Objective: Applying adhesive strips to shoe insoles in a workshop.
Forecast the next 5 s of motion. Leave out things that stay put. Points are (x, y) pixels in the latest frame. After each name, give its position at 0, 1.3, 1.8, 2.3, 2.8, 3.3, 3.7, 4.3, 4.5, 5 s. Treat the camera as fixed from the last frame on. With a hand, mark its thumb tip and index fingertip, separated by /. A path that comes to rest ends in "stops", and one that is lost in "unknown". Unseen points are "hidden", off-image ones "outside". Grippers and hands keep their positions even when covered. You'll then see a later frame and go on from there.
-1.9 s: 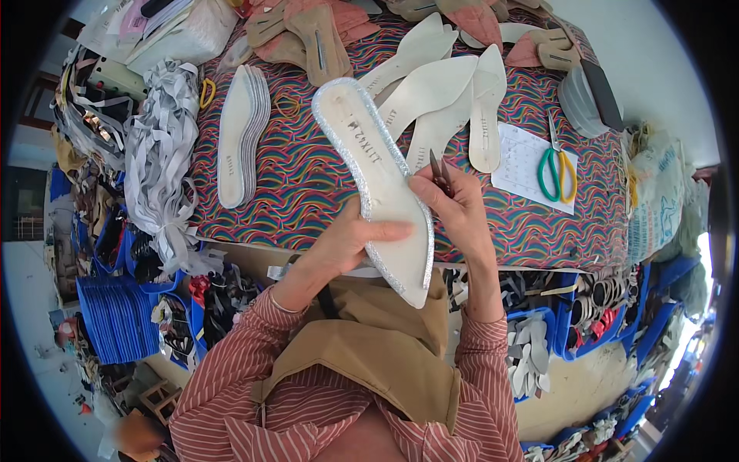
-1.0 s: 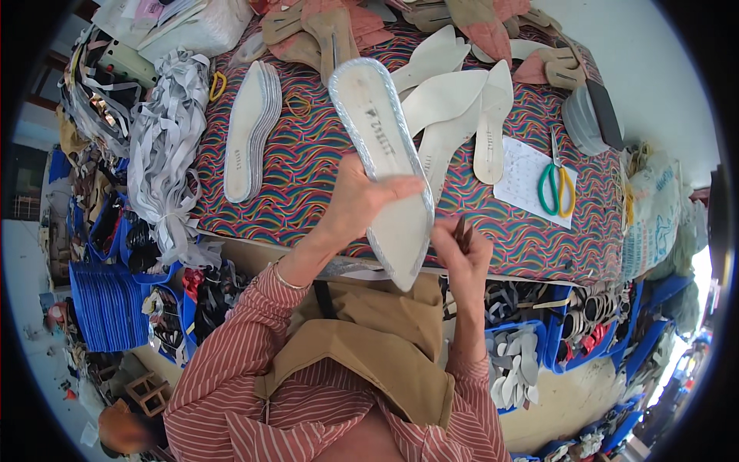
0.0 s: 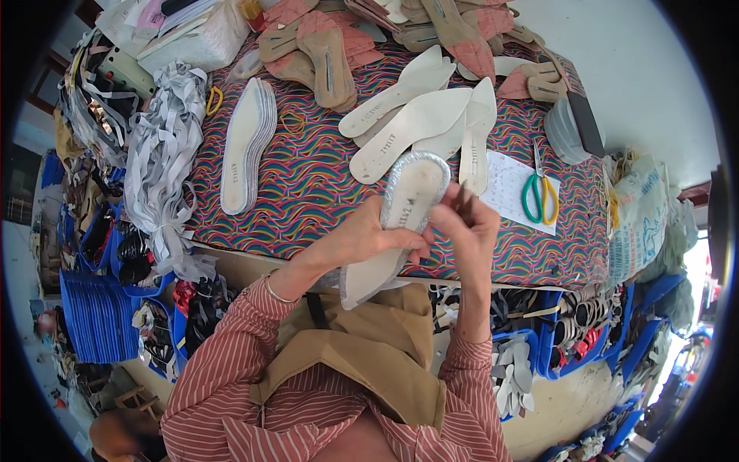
white insole with silver edging: (395, 225) (388, 225) (353, 222) (240, 143) (240, 124) (244, 146) stops
dark thread snips: (464, 202) (480, 181) (465, 188) (494, 247) hidden hidden hidden (541, 349) (524, 335) hidden
silver adhesive strip: hidden hidden hidden hidden hidden (391, 279) (465, 326) (431, 332) (406, 322) (408, 310)
left hand: (420, 242)/(430, 229) (385, 189)/(419, 213) (378, 203)/(385, 177) (223, 152)/(228, 153) (230, 145)/(227, 133) (385, 301)/(399, 295) (425, 314)/(435, 305) (319, 318)/(324, 306) (290, 317)/(293, 304) (298, 295)/(305, 275)
right hand: (438, 201)/(433, 202) (444, 174)/(444, 178) (451, 175)/(445, 190) (472, 234)/(463, 239) (472, 309)/(466, 310) (410, 282)/(415, 274) (498, 345)/(513, 336) (541, 346)/(558, 332) (521, 337)/(535, 318) (540, 324)/(547, 310)

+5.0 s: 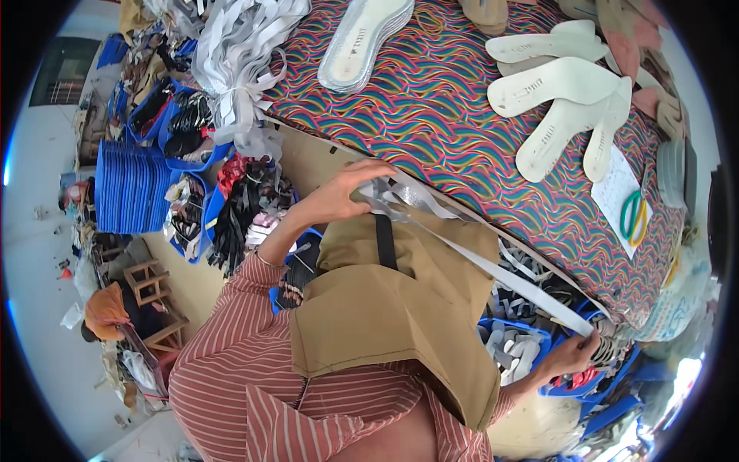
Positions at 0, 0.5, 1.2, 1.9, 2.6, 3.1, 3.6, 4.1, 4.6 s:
dark thread snips: hidden hidden hidden hidden hidden hidden (596, 209) (593, 202) (592, 185)
silver adhesive strip: (485, 266) (457, 231) (323, 183) (276, 184) (488, 193) (517, 174) (553, 192) (548, 175) (557, 191)
left hand: (376, 206)/(393, 186) (317, 168)/(323, 164) (282, 164)/(271, 153) (199, 132)/(188, 111) (372, 138)/(393, 135) (529, 162)/(553, 160) (545, 173)/(564, 158) (560, 168)/(567, 163) (560, 196)/(564, 195)
right hand: (581, 338)/(593, 327) (601, 331)/(612, 322) (329, 166)/(315, 150) (358, 221)/(340, 200) (623, 315)/(620, 309) (536, 211)/(544, 195) (562, 184)/(575, 184) (594, 195)/(591, 189) (578, 208)/(572, 200)

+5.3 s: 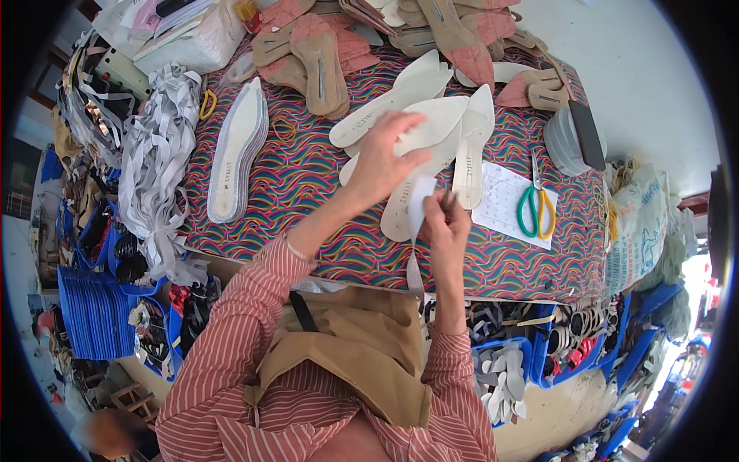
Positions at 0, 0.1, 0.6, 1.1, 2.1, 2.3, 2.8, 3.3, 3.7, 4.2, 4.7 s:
white pointed insole: (421, 125) (412, 129) (428, 134) (383, 215) (389, 252) (391, 251) (392, 222) (409, 221) (432, 189) (437, 204) (429, 228)
dark thread snips: (448, 201) (429, 195) (419, 199) (494, 233) (490, 235) (473, 225) hidden hidden hidden (483, 265) (492, 252)
silver adhesive strip: (416, 225) (403, 227) (401, 231) (447, 230) (441, 258) (439, 249) (422, 223) (440, 229) (456, 216) (464, 229) (444, 253)
left hand: (423, 156)/(422, 121) (413, 136)/(413, 101) (414, 148)/(422, 118) (390, 215)/(395, 200) (390, 261)/(396, 252) (393, 258)/(398, 251) (390, 223)/(397, 219) (415, 223)/(425, 200) (428, 220)/(443, 220) (432, 252)/(446, 241) (418, 289)/(436, 259)
right hand: (432, 200)/(426, 201) (414, 199)/(411, 208) (411, 200)/(409, 207) (468, 213)/(464, 200) (446, 230)/(443, 218) (436, 220)/(435, 213) (412, 263)/(407, 250) (420, 270)/(412, 251) (440, 251)/(434, 237) (446, 255)/(446, 248) (461, 235)/(460, 221)

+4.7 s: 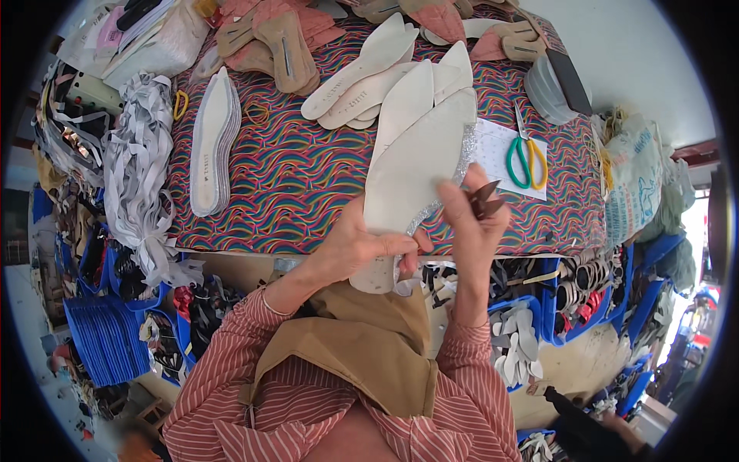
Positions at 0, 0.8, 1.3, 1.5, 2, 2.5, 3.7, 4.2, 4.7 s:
white pointed insole: (416, 187) (327, 145) (338, 171) (354, 200) (370, 243) (371, 225) (369, 186) (344, 158) (358, 153)
dark thread snips: (484, 201) (478, 224) (475, 238) (459, 237) (517, 235) (461, 246) (460, 221) (463, 236) (465, 248)
silver adhesive strip: (433, 208) (397, 209) (431, 195) (417, 207) (438, 244) (419, 197) (408, 188) (417, 202) (433, 200)
left hand: (410, 250)/(425, 216) (344, 142)/(360, 133) (380, 265)/(397, 252) (375, 235)/(385, 187) (368, 259)/(372, 245) (397, 207)/(408, 199) (409, 195)/(425, 177) (386, 155)/(407, 137) (401, 185)/(430, 168)
right hand: (448, 187)/(444, 173) (406, 260)/(397, 249) (443, 230)/(437, 223) (436, 234)/(428, 225) (473, 247)/(475, 230) (413, 235)/(421, 228) (419, 222)/(421, 216) (423, 255)/(417, 243) (436, 243)/(426, 231)

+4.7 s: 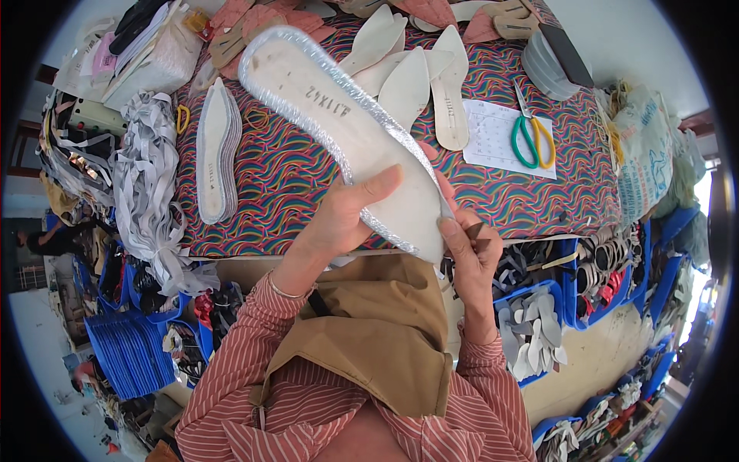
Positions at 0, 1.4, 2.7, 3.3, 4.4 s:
white pointed insole: (352, 144) (311, 159) (296, 168) (318, 176) (347, 173)
dark thread snips: (473, 233) hidden (431, 219) (439, 241) (432, 242)
silver adhesive strip: (434, 185) (462, 149) (487, 167) stops
left hand: (397, 172)/(428, 152) (324, 153)/(338, 134) (338, 182)/(349, 143) (368, 211)/(387, 155) (356, 144)/(364, 137)
right hand: (444, 230)/(433, 219) (501, 141)/(484, 142) (407, 211)/(401, 208) (413, 232)/(418, 244) (406, 247)/(402, 244)

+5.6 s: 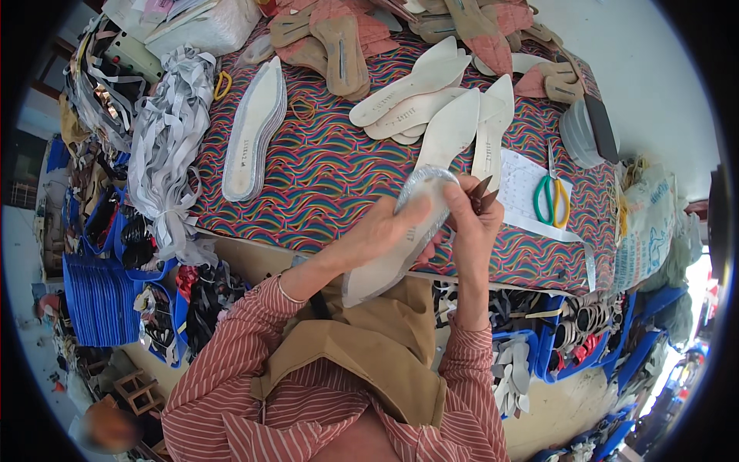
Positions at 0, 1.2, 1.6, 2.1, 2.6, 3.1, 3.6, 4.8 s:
white pointed insole: (401, 237) (372, 206) (386, 223) (402, 233) (380, 237) (256, 102) (251, 126) (248, 129)
dark thread snips: (482, 196) (438, 248) (442, 233) (449, 211) (502, 189) (430, 204) (480, 225) (483, 236)
silver adhesive strip: (543, 229) (543, 229) (543, 229) (543, 229) (543, 229) (543, 229) (543, 229) (509, 269)
left hand: (430, 205)/(438, 225) (366, 139)/(413, 163) (409, 200)/(423, 209) (413, 220)/(415, 225) (401, 181)/(423, 179) (249, 130)/(254, 116) (251, 129)/(234, 116) (416, 263)/(419, 260)
right hand: (441, 194)/(443, 194) (403, 250)/(408, 246) (435, 185)/(436, 166) (435, 186)/(442, 175) (490, 171)/(479, 183) (408, 195)/(397, 213) (468, 210)/(451, 223) (463, 221)/(463, 217)

